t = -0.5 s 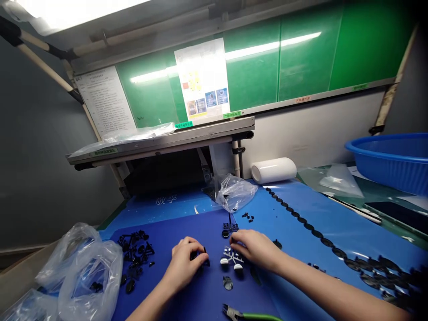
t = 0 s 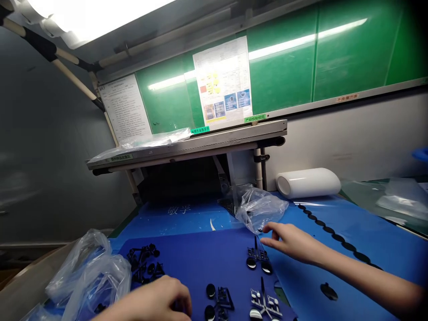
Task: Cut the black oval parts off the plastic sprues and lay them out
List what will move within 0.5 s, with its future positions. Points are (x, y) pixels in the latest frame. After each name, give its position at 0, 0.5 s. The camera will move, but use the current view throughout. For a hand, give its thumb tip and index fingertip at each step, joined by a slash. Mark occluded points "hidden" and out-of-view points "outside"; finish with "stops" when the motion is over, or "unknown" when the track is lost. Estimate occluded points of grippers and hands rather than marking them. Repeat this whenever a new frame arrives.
black plastic sprue with oval parts: (257, 259) (269, 247)
left hand: outside/(192, 317) (186, 188)/(183, 186)
right hand: (263, 237)/(264, 236) (259, 225)/(263, 236)

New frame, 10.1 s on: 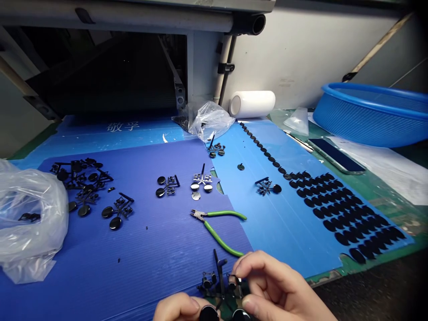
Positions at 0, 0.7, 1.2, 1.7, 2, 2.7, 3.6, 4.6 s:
black plastic sprue with oval parts: (202, 183) (202, 183) (201, 183) (140, 160) (107, 150) hidden hidden hidden
black plastic sprue with oval parts: (216, 149) (216, 149) (216, 149) (217, 150) (216, 147) (86, 167) hidden hidden
black plastic sprue with oval parts: hidden (254, 243) (244, 237) (244, 237) (244, 237) (244, 237) hidden hidden
pile of black plastic sprues: (82, 183) (82, 183) (82, 183) (82, 183) (82, 183) (74, 188) (93, 180) (123, 169)

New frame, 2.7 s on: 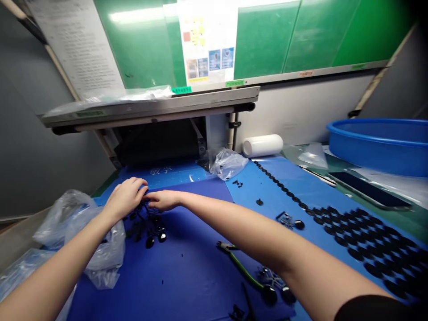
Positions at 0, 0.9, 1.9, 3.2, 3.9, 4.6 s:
black plastic sprue with oval parts: (156, 234) (156, 234) (156, 234) (156, 234) (156, 234) (176, 224)
pile of black plastic sprues: (138, 219) (143, 215) (163, 206) outside hidden hidden
clear plastic bag: (104, 250) (104, 250) (104, 250) (104, 250) (115, 243) (142, 242)
left hand: (151, 191)/(150, 188) (139, 205)/(144, 191) (167, 199)/(168, 195) outside (95, 219)/(92, 219) (120, 214)/(116, 217)
right hand: (149, 206)/(152, 206) (176, 232)/(175, 204) (174, 201)/(173, 195) unknown

